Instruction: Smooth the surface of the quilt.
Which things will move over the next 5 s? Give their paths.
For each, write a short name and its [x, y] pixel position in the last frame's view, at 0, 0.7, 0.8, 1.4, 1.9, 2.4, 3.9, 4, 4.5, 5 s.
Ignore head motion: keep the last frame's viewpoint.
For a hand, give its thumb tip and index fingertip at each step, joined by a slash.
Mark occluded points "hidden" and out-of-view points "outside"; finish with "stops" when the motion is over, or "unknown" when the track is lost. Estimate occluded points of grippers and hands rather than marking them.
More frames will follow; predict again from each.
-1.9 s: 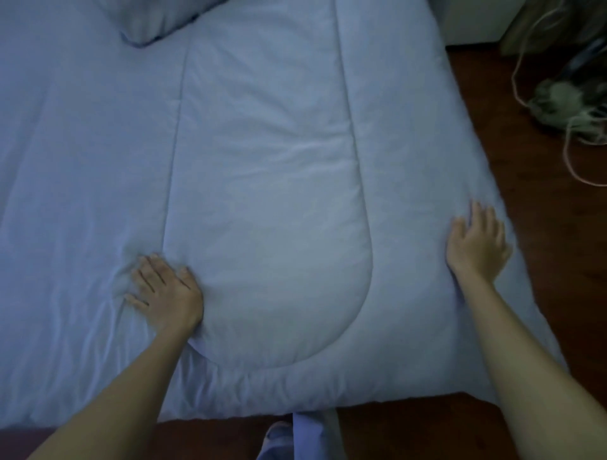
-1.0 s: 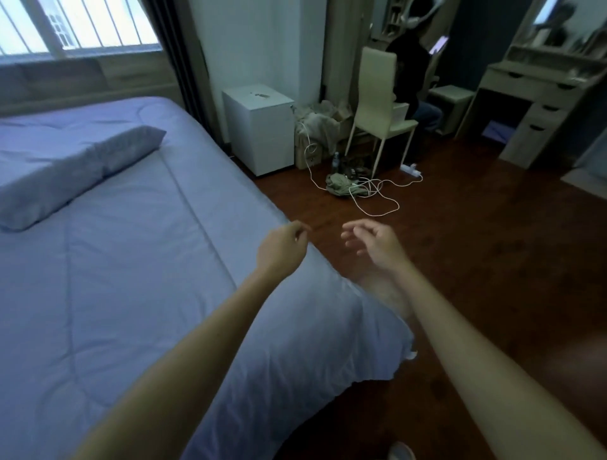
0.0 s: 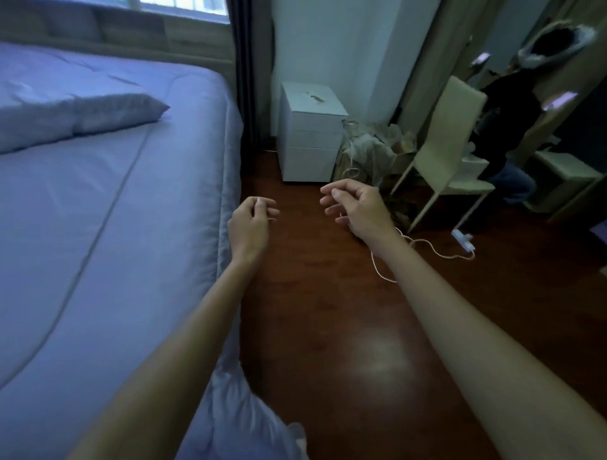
left hand: [260, 200]/[277, 205] [230, 135]/[225, 131] [232, 136]/[227, 133] [164, 204]/[145, 209] [135, 300]/[119, 326] [166, 156]/[154, 164] [195, 116]/[181, 118] [195, 114]/[182, 117] [193, 115]/[178, 114] [168, 108]/[164, 117]
right hand: [334, 191]/[321, 193] [293, 111]/[288, 108] [287, 105]/[281, 103] [197, 138]/[191, 137] [152, 200]/[137, 203] [194, 137]/[184, 135] [220, 95]/[216, 93] [220, 88]/[220, 89] [174, 93]/[164, 93] [185, 72]/[188, 83]

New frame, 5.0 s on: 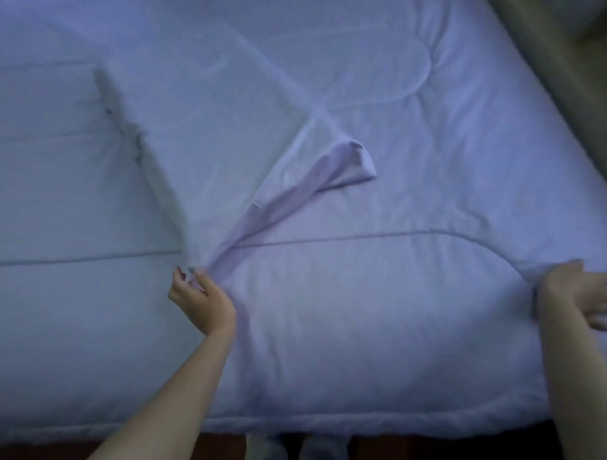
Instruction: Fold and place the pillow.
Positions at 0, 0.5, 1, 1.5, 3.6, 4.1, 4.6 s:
lavender pillow: [226, 142] [229, 142] [188, 231] [183, 272] [184, 274] [273, 245] outside
left hand: [194, 272]/[182, 270] [202, 199]/[187, 212] [60, 352]/[95, 326] [112, 347]/[114, 307] [75, 250]/[117, 262] unknown
right hand: [578, 237]/[570, 247] [313, 134]/[326, 131] [273, 319]/[278, 306] [165, 364]/[175, 324] [264, 251]/[274, 254] [353, 192]/[353, 157] outside

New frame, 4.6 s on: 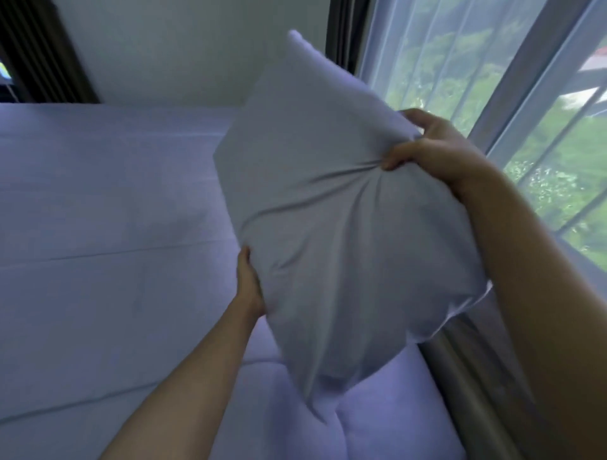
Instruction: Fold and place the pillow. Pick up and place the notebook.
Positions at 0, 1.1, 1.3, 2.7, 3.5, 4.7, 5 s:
lavender pillow: [346, 228] [560, 273] hidden hidden hidden hidden hidden
left hand: [249, 245]/[276, 245] [403, 320]/[392, 303] [464, 372]/[469, 344] unknown
right hand: [382, 165]/[381, 127] [511, 273]/[513, 251] [599, 403]/[590, 365] unknown

